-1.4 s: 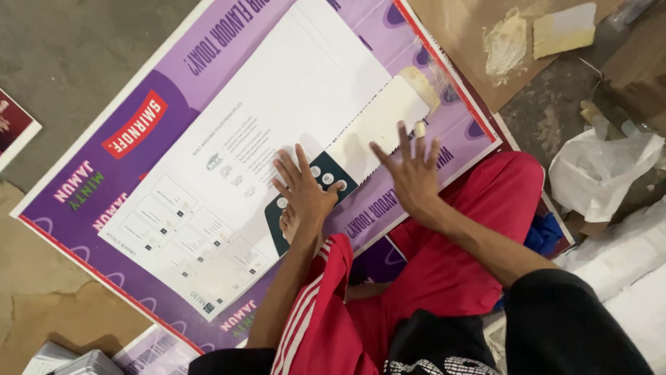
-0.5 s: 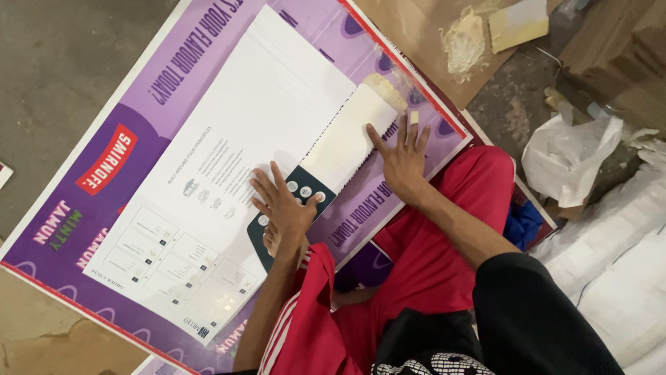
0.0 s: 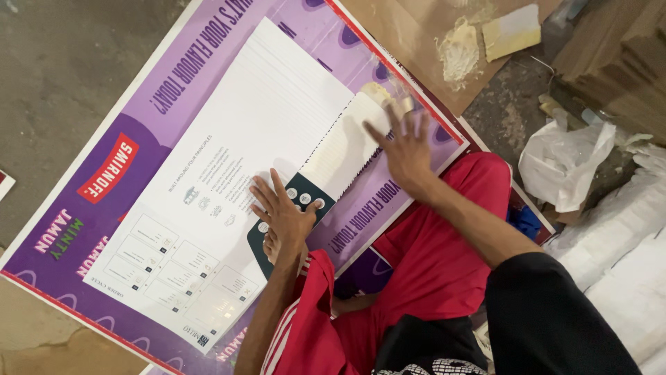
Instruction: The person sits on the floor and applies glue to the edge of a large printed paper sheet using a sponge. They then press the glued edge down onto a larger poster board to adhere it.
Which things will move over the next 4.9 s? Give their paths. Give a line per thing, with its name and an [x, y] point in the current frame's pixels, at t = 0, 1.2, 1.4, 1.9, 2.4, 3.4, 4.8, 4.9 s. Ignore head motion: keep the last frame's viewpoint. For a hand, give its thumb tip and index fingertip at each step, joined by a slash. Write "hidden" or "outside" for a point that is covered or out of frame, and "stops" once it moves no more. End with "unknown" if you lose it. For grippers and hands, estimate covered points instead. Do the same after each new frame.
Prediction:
left hand: [322, 204]/[270, 172] [321, 201]/[268, 170] [321, 201]/[268, 170] [323, 203]/[269, 174] [324, 206]/[270, 177] [322, 203]/[270, 175] [313, 213]/[309, 205] [317, 216]/[306, 194]
right hand: [404, 143]/[376, 117] [391, 179]/[362, 155] [394, 176]/[366, 149] [401, 159]/[375, 133] [406, 135]/[368, 112] [420, 133]/[402, 105] [374, 186]/[336, 166] [370, 187]/[333, 165]

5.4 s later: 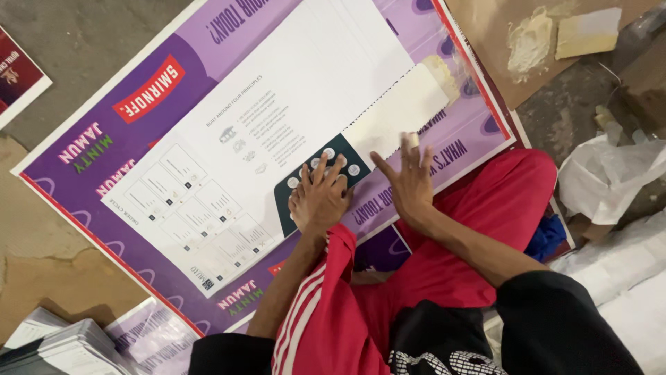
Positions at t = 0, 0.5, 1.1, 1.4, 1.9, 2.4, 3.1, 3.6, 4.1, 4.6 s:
left hand: [353, 191]/[343, 188] [354, 194]/[346, 185] [354, 195]/[346, 185] [355, 194]/[346, 182] [354, 195]/[346, 170] stops
right hand: [405, 180]/[376, 151] [401, 188]/[372, 156] [429, 169]/[402, 137] [420, 173]/[390, 145] [407, 176]/[372, 151] [397, 179]/[363, 153] [420, 164]/[388, 131] [406, 184]/[370, 162] [402, 181]/[369, 156] [419, 182]/[394, 150]

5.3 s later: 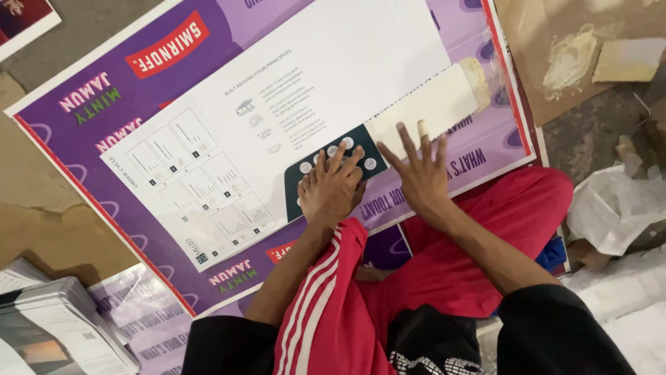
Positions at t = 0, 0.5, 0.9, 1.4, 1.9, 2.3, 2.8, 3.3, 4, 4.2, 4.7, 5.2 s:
left hand: [363, 186]/[361, 154] [364, 185]/[362, 153] [365, 182]/[363, 151] [364, 182]/[362, 154] [366, 183]/[364, 157] [366, 183]/[360, 172] [368, 184]/[364, 160] [364, 182]/[362, 146] [363, 185]/[360, 151] [364, 184]/[361, 151] [367, 183]/[360, 156] [366, 182]/[362, 151]
right hand: [417, 169]/[381, 140] [426, 154]/[402, 118] [428, 172]/[396, 147] [459, 156]/[441, 121] [451, 150]/[429, 117] [458, 151]/[434, 111] [484, 97]/[463, 60] [416, 143]/[378, 120] [411, 146]/[375, 115] [428, 133]/[397, 102] [472, 100]/[454, 66] [447, 123]/[419, 90]

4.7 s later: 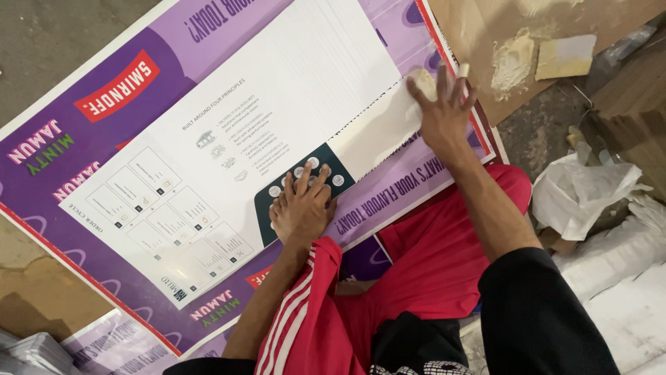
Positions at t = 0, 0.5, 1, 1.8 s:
right hand: [430, 111]/[409, 82] [410, 136]/[379, 107] [428, 118]/[410, 84] [391, 144]/[363, 116]

